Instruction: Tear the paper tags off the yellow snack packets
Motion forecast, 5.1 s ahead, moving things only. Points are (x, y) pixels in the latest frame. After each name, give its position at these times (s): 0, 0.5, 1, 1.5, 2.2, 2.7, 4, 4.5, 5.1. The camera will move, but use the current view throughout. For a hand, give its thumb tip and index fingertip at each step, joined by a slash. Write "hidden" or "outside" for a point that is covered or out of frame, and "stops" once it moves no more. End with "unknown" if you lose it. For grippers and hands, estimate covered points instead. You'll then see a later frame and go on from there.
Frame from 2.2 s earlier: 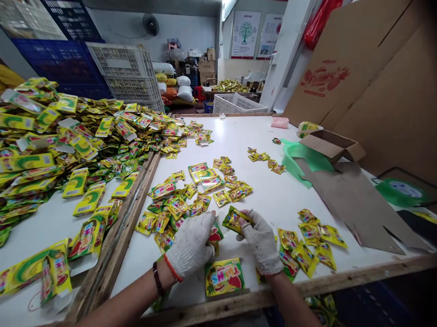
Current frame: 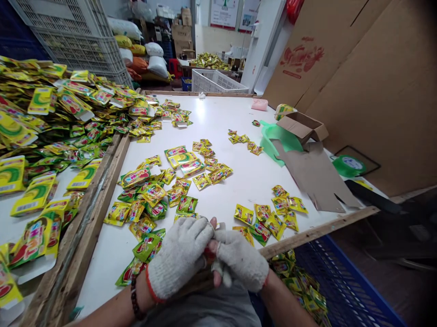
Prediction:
yellow-green Twins carton: (211, 249) (200, 258) stops
yellow-green Twins carton: (191, 167) (191, 167) (191, 167) (194, 165) (197, 162) (197, 210) (211, 216) (217, 201) (217, 201)
bunch of yellow snack packets: (244, 214) (244, 215) (212, 208) (211, 197) (227, 189) (220, 208) hidden hidden hidden
bunch of green and yellow snack packets: (259, 233) (259, 233) (259, 233) (259, 233) (259, 233) (259, 233) (259, 233) (258, 231) (255, 218)
left hand: (197, 249)/(213, 227) (194, 211)/(195, 205) (198, 197)/(197, 200) (208, 173)/(206, 176) (188, 177)/(200, 175) (186, 215)/(201, 200) (198, 223)/(211, 203) (206, 197)/(206, 189) (193, 212)/(190, 211)
right hand: (210, 241)/(204, 251) (252, 210)/(250, 205) (216, 213)/(214, 209) (211, 198)/(207, 193) (227, 189)/(227, 197) (219, 201)/(217, 205) (214, 219)/(204, 222) (263, 226)/(265, 231) (254, 221)/(255, 219)

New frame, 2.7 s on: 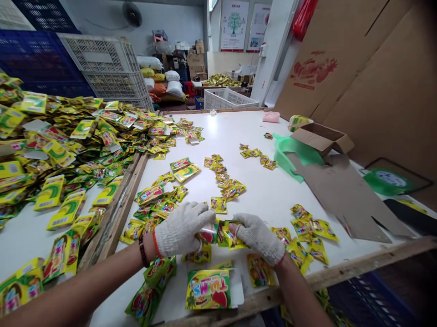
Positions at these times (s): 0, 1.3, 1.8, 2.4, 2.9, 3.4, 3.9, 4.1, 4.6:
yellow-green Twins carton: (208, 233) (222, 241) (228, 224) stops
yellow-green Twins carton: (186, 173) (186, 173) (186, 173) (186, 173) (186, 173) (190, 166) (201, 208) (199, 220) (212, 241)
bunch of green and yellow snack packets: (280, 263) (280, 263) (276, 262) (272, 246) (215, 230) (224, 202) (225, 206) (222, 215) (227, 234)
left hand: (196, 238)/(212, 222) (208, 247)/(222, 225) (217, 219)/(217, 209) (203, 234)/(200, 234) (217, 231)/(215, 230) (194, 175)/(193, 169) (204, 216)/(205, 193) (196, 231)/(200, 203) (194, 246)/(213, 225)
right hand: (230, 224)/(228, 228) (225, 246)/(215, 248) (281, 255)/(285, 262) (271, 249)/(271, 246) (215, 232)/(219, 219) (223, 201)/(224, 198) (225, 203)/(223, 199) (225, 211)/(223, 207) (226, 238)/(220, 233)

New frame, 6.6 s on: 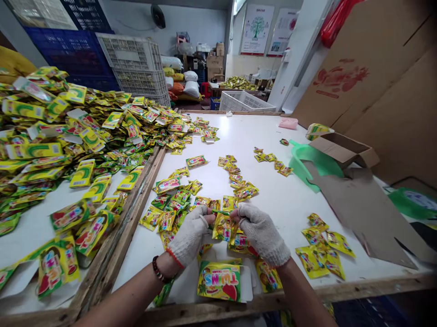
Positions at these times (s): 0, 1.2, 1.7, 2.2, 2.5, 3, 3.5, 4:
yellow-green Twins carton: (167, 184) (167, 184) (176, 182) (216, 231) (216, 227) (227, 237) (249, 255) (249, 255)
bunch of yellow snack packets: (223, 226) (224, 213) (233, 209) hidden hidden hidden hidden hidden
bunch of yellow snack packets: (312, 261) (312, 261) (312, 261) (312, 261) (312, 261) (312, 261) (310, 259) (301, 249)
left hand: (220, 217)/(214, 215) (222, 212)/(220, 211) (173, 191)/(180, 181) (208, 239)/(214, 222) (206, 239)/(214, 220) (215, 243)/(230, 226) (206, 205)/(207, 203) (180, 192)/(181, 184)
right hand: (235, 215)/(230, 218) (226, 210)/(222, 206) (232, 199)/(232, 205) (227, 214)/(228, 222) (235, 224)/(233, 214) (236, 243)/(234, 257) (312, 252)/(314, 252) (302, 248)/(305, 242)

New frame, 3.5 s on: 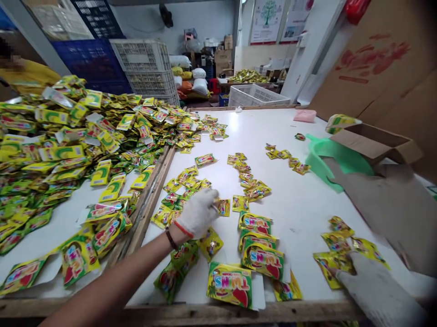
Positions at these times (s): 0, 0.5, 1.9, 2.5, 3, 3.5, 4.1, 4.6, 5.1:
yellow-green Twins carton: (230, 285) (230, 285) (230, 285) (230, 285) (230, 285) (230, 285) (230, 285) (230, 285) (198, 257)
yellow-green Twins carton: (205, 160) (205, 160) (223, 162) (227, 225) (229, 238) (229, 237) (228, 233) (222, 238) (231, 236)
bunch of yellow snack packets: (333, 268) (321, 256) (264, 188) (250, 225) (254, 241) (254, 236) (244, 229) hidden hidden
left hand: (215, 205)/(216, 203) (189, 191)/(190, 184) (223, 169)/(220, 164) (224, 232)/(231, 216) (228, 249)/(232, 232) (224, 244)/(229, 222) (224, 241)/(229, 219) (223, 244)/(224, 215) (195, 249)/(199, 239)
right hand: (335, 260)/(338, 260) (323, 255)/(327, 249) (261, 186)/(262, 184) (250, 223)/(239, 220) (256, 238)/(256, 246) (252, 229)/(247, 232) (247, 228)/(240, 227) (237, 243)/(233, 236) (241, 252)/(236, 224)

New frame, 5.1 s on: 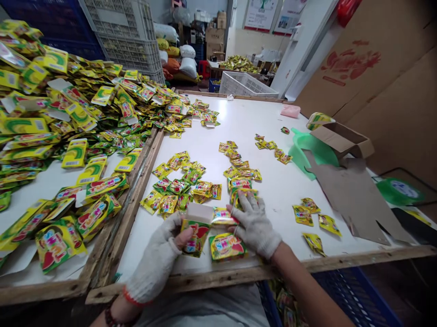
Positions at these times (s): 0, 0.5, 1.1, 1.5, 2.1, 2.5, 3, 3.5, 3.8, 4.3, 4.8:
yellow-green Twins carton: (195, 234) (207, 252) (203, 255) (203, 259) hidden hidden hidden hidden hidden hidden hidden
yellow-green Twins carton: (227, 246) (227, 246) (227, 246) (227, 246) (232, 235) (217, 242) (212, 252) (211, 254) (212, 255) (213, 257) hidden
yellow-green Twins carton: (224, 216) (227, 208) (227, 208) (227, 208) (227, 208) (227, 208) (227, 208) (227, 208) (227, 208) (227, 208) (237, 211)
left hand: (195, 226)/(197, 218) (200, 247)/(201, 239) (194, 240)/(200, 242) (190, 259)/(197, 262) (233, 243)/(228, 225) (211, 239)/(210, 224) (206, 237)/(206, 227) (206, 239)/(205, 246) (206, 245)/(205, 251) (204, 259)/(203, 263) (235, 221)/(235, 208)
right hand: (233, 230)/(229, 206) (217, 242)/(215, 233) (209, 240)/(200, 234) (211, 254)/(196, 248) (288, 258)/(295, 275) (228, 234)/(231, 226) (219, 231)/(213, 222) (215, 239)/(208, 237) (216, 240)/(208, 243) (227, 253)/(210, 246) (292, 254)/(290, 249)

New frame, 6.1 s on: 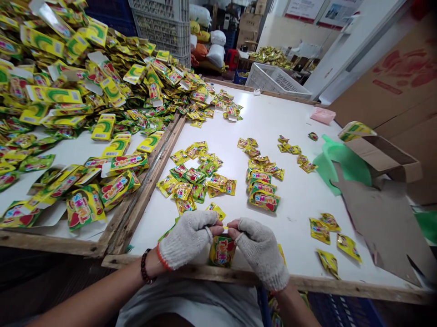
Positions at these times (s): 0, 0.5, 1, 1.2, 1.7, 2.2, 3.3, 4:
yellow-green Twins carton: (262, 188) (262, 188) (262, 188) (262, 188) (262, 188) (262, 188) (271, 189) (229, 227)
yellow-green Twins carton: (264, 201) (264, 201) (273, 200) (259, 208) (226, 246) (224, 249) hidden hidden
left hand: (222, 227)/(219, 233) (236, 239)/(229, 247) (267, 204)/(269, 195) (259, 209)/(253, 209) (224, 231)/(223, 234) (227, 228)/(224, 234) (271, 194)/(271, 187) (223, 230)/(227, 209)
right hand: (231, 229)/(226, 229) (237, 254)/(224, 248) (340, 266)/(334, 265) (269, 222)/(274, 222) (239, 233)/(234, 230) (236, 232)/(228, 229) (335, 264)/(333, 256) (242, 228)/(250, 222)

